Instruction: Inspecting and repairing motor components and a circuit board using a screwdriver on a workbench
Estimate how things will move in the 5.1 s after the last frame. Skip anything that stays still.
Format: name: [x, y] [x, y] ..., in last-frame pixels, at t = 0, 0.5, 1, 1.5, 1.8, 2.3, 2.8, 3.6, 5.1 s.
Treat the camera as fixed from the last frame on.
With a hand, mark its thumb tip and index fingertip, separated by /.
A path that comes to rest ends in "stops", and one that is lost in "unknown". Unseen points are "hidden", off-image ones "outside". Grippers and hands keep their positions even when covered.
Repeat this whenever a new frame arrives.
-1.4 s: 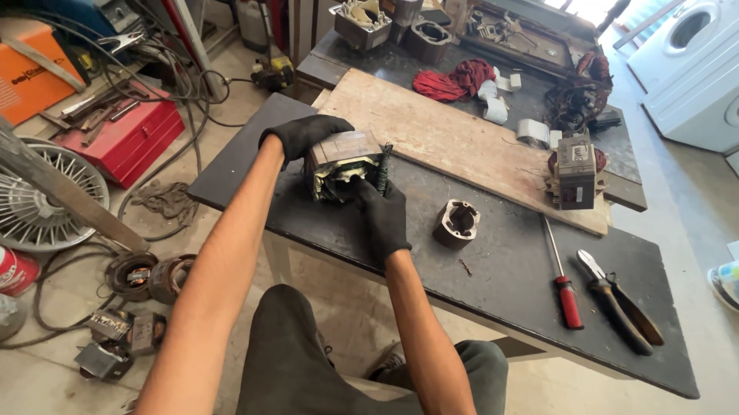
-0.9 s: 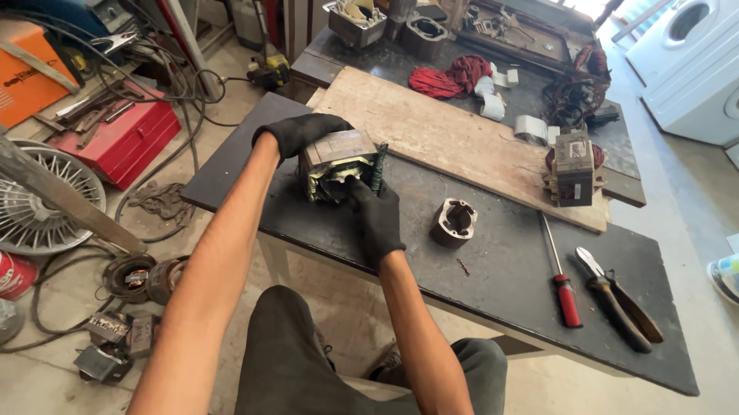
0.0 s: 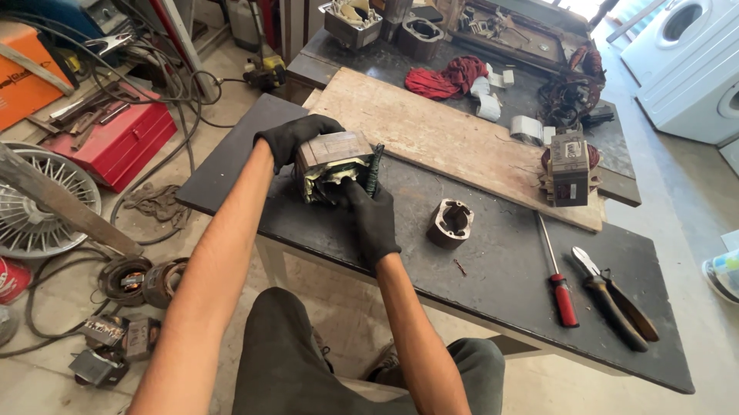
dark green winding shuttle with trailing thread: [373, 171] [373, 178] [395, 252] [477, 337] [523, 385] [422, 235] [431, 226] [400, 235] [415, 277]
left hand: [339, 144]/[350, 140] [339, 117]/[330, 135] [300, 150]/[301, 156] [395, 241]/[383, 243] [430, 313]/[431, 334] [455, 361]/[448, 384] [429, 349]/[435, 364] [304, 211]/[302, 203] [354, 191]/[336, 217]
right hand: [343, 179]/[347, 191] [348, 188]/[350, 196] [366, 266]/[367, 268] [453, 403]/[456, 397] [494, 372]/[490, 362] [400, 252]/[396, 237] [407, 232]/[407, 239] [382, 247]/[393, 255] [389, 295]/[391, 295]

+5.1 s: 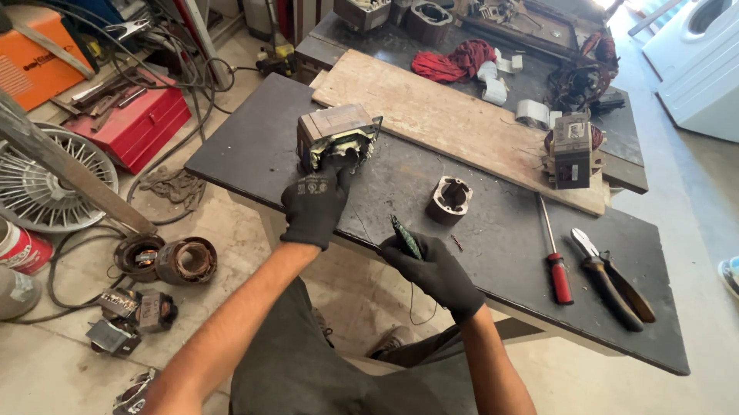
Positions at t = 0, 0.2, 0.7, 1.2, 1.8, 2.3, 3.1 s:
dark green winding shuttle with trailing thread: [406, 239] [407, 234] [456, 245] [396, 180] [361, 143] [357, 159] [470, 335]
left hand: [352, 159]/[335, 184] [352, 156]/[333, 175] [370, 260]/[365, 229] [437, 330]/[427, 295] [388, 330]/[374, 300] [294, 213]/[289, 197] [325, 139]/[315, 109]
right hand: [380, 254]/[383, 255] [382, 249]/[384, 253] [423, 252]/[426, 262] [378, 188]/[375, 176] [357, 160]/[362, 153] [352, 177]/[357, 169] [441, 332]/[435, 319]

